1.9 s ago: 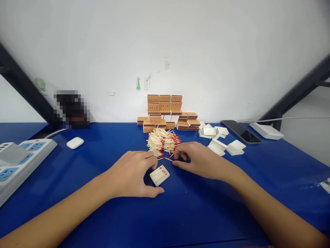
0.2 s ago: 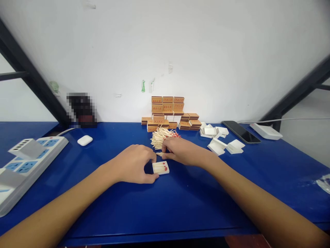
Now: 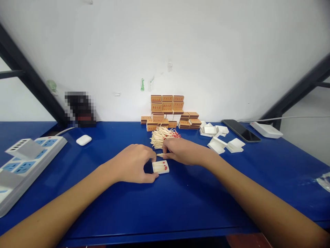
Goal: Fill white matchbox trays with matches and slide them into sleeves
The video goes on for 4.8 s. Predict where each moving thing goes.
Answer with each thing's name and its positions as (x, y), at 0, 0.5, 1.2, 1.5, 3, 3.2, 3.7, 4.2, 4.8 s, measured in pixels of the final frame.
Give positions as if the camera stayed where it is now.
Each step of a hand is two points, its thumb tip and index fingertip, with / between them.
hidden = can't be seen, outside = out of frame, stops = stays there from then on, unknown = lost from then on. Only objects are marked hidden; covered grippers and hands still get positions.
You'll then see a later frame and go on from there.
small bunch of matches: (161, 156) (164, 156) (162, 164) (162, 165) hidden hidden hidden hidden hidden
right hand: (165, 157)/(167, 156) (166, 158)/(169, 159) (165, 164)/(166, 165) (166, 164)/(166, 164) (171, 160)/(174, 164) (169, 160)/(172, 164) (182, 150)/(183, 151) (179, 152)/(179, 154) (176, 147)/(179, 150)

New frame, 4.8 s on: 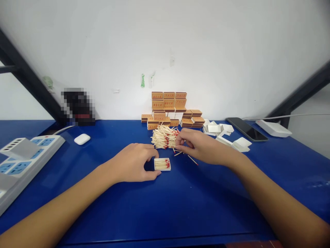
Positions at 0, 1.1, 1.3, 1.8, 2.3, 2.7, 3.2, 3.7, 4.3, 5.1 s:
right hand: (178, 146)/(181, 149) (171, 145)/(170, 146) (167, 148)/(170, 150) (167, 160)/(163, 164) (166, 153)/(167, 156) (180, 153)/(180, 156) (166, 158)/(167, 162) (180, 154)/(179, 156) (172, 149)/(173, 151) (176, 142)/(179, 147)

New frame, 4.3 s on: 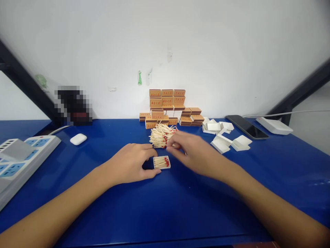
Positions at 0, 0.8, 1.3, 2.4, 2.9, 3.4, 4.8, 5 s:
red-tipped match: (176, 156) (176, 156) (176, 156) (174, 154) (162, 162) hidden hidden hidden
right hand: (170, 148)/(171, 151) (173, 142)/(177, 146) (181, 154)/(179, 154) (177, 153)/(180, 155) (164, 160)/(165, 162) (166, 160)/(167, 163) (164, 160)/(165, 164) (179, 140)/(184, 145)

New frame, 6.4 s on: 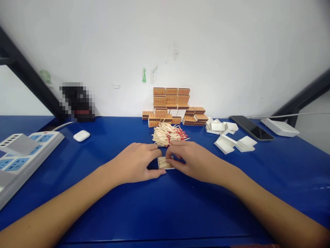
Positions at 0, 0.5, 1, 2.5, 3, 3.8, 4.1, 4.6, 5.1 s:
red-tipped match: hidden hidden hidden (173, 155) (166, 161) hidden hidden hidden hidden
right hand: (172, 160)/(171, 163) (172, 159)/(173, 162) (174, 146)/(178, 152) (178, 155)/(181, 157) (168, 162)/(168, 164) (167, 166)/(168, 172) (173, 173)/(175, 176) (177, 148)/(179, 150) (177, 148)/(181, 151)

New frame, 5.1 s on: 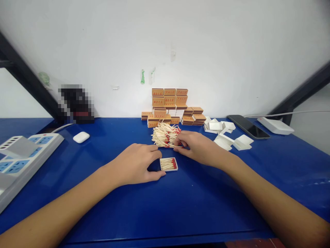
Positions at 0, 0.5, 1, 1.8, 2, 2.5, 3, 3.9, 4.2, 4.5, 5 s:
orange matchbox sleeve: hidden hidden hidden hidden hidden hidden (196, 115) (166, 145) (172, 147) (172, 147) (164, 139)
left hand: (164, 171)/(159, 161) (164, 171)/(159, 161) (163, 171)/(159, 161) (164, 171)/(159, 161) (163, 170)/(159, 162) (163, 166)/(159, 160) (165, 166)/(160, 159) (161, 149)/(165, 142) (161, 151)/(160, 143) (163, 152)/(160, 146) (163, 143)/(159, 140)
right hand: (176, 147)/(180, 149) (182, 146)/(184, 149) (173, 162)/(175, 164) (181, 146)/(183, 150) (181, 145)/(182, 148) (215, 120)/(219, 123) (196, 114)/(204, 120) (173, 139)/(181, 146) (179, 142)/(183, 142) (181, 145)/(177, 144) (174, 153)/(174, 142)

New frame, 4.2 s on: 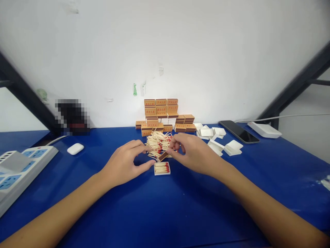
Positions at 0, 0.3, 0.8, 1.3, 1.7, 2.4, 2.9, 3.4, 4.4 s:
white matchbox tray: (162, 169) (162, 169) (162, 169) (170, 147) (169, 146) (168, 144) (167, 143) (166, 144) hidden
orange matchbox sleeve: (163, 156) (163, 156) (155, 150) (152, 144) (154, 146) (153, 145) (152, 143) (155, 145) (151, 143)
left hand: (153, 162)/(152, 153) (155, 163)/(152, 156) (154, 153)/(151, 150) (150, 152)/(149, 140) (150, 153)/(149, 140) (150, 154)/(150, 139) (149, 147)/(149, 140) (151, 150)/(151, 140) (149, 148)/(148, 134)
right hand: (170, 152)/(173, 152) (173, 155)/(168, 154) (165, 163)/(165, 152) (176, 154)/(177, 146) (174, 153)/(172, 143) (172, 150)/(173, 140) (170, 150)/(174, 141) (166, 153)/(170, 143) (157, 156)/(152, 138)

